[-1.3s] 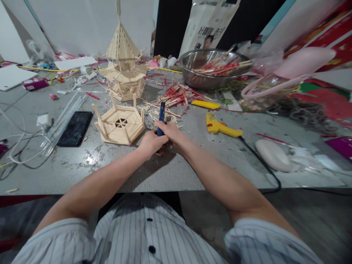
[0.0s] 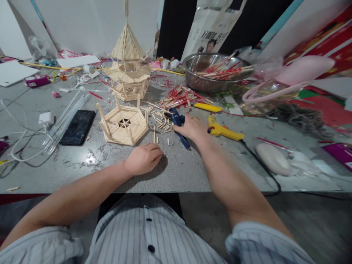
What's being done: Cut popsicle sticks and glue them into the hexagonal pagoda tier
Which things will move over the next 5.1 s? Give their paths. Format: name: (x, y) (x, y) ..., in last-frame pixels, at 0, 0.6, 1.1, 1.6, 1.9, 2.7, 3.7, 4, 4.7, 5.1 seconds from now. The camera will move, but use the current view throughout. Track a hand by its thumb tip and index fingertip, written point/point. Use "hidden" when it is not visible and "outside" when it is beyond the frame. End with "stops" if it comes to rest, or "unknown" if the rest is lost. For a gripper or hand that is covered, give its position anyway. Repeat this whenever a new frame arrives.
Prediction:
short wooden stick piece: hidden hidden hidden (154, 145) (154, 143) (154, 142) (132, 134) (126, 131) (133, 140) (133, 140)
short wooden stick piece: hidden hidden hidden (162, 133) (159, 144) (156, 141) (152, 138) (141, 136) (138, 140) (138, 140)
left hand: (160, 156)/(162, 156) (161, 161)/(163, 161) (160, 160)/(161, 161) (154, 147)/(157, 144) (154, 145)/(154, 144) (156, 142)/(155, 147) (129, 124)/(133, 125) (123, 138)/(128, 132) (134, 142)/(134, 141) (134, 142)/(134, 142)
right hand: (172, 125)/(185, 120) (153, 102)/(151, 102) (145, 101)/(147, 101) (165, 132)/(165, 134) (157, 142)/(158, 145) (156, 141)/(156, 144) (154, 138)/(154, 140) (142, 136)/(141, 139) (140, 141)/(138, 141) (139, 141)/(138, 141)

